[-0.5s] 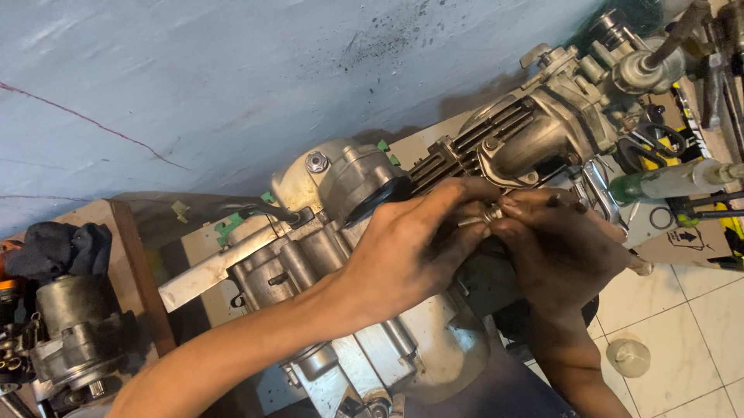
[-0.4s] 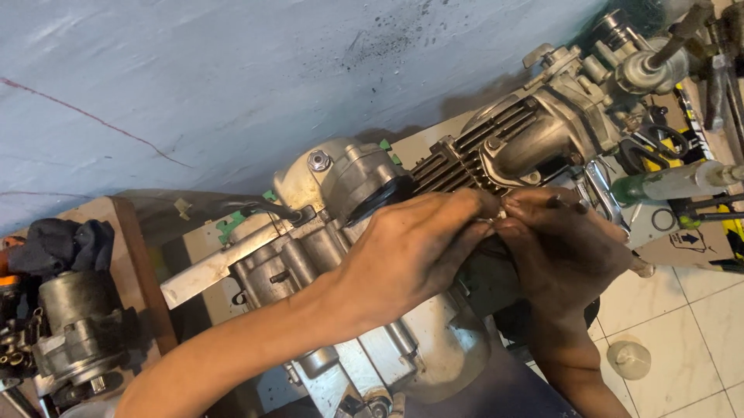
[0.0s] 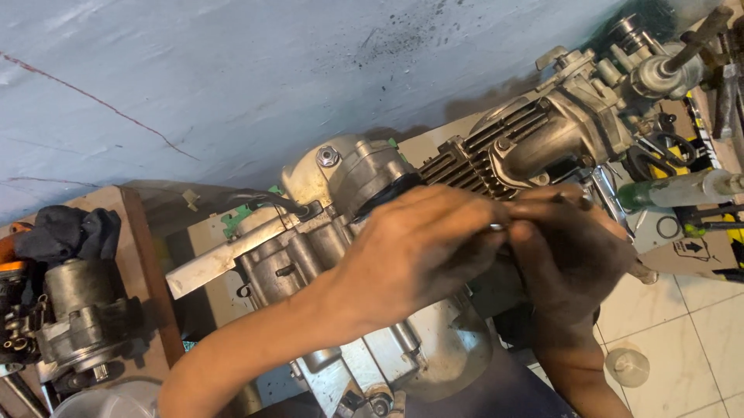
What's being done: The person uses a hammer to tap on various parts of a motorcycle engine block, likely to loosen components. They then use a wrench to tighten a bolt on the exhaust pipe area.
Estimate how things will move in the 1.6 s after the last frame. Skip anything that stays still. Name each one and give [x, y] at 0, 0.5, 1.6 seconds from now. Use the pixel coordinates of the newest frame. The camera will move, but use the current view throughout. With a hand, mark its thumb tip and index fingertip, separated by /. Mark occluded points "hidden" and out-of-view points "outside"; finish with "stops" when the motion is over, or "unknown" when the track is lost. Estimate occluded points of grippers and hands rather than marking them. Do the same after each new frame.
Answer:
small silver bolt: [496, 226] hidden outside
left hand: [493, 244]/[499, 227] [359, 302]/[344, 279] outside
right hand: [511, 221]/[517, 208] [382, 275]/[384, 250] outside

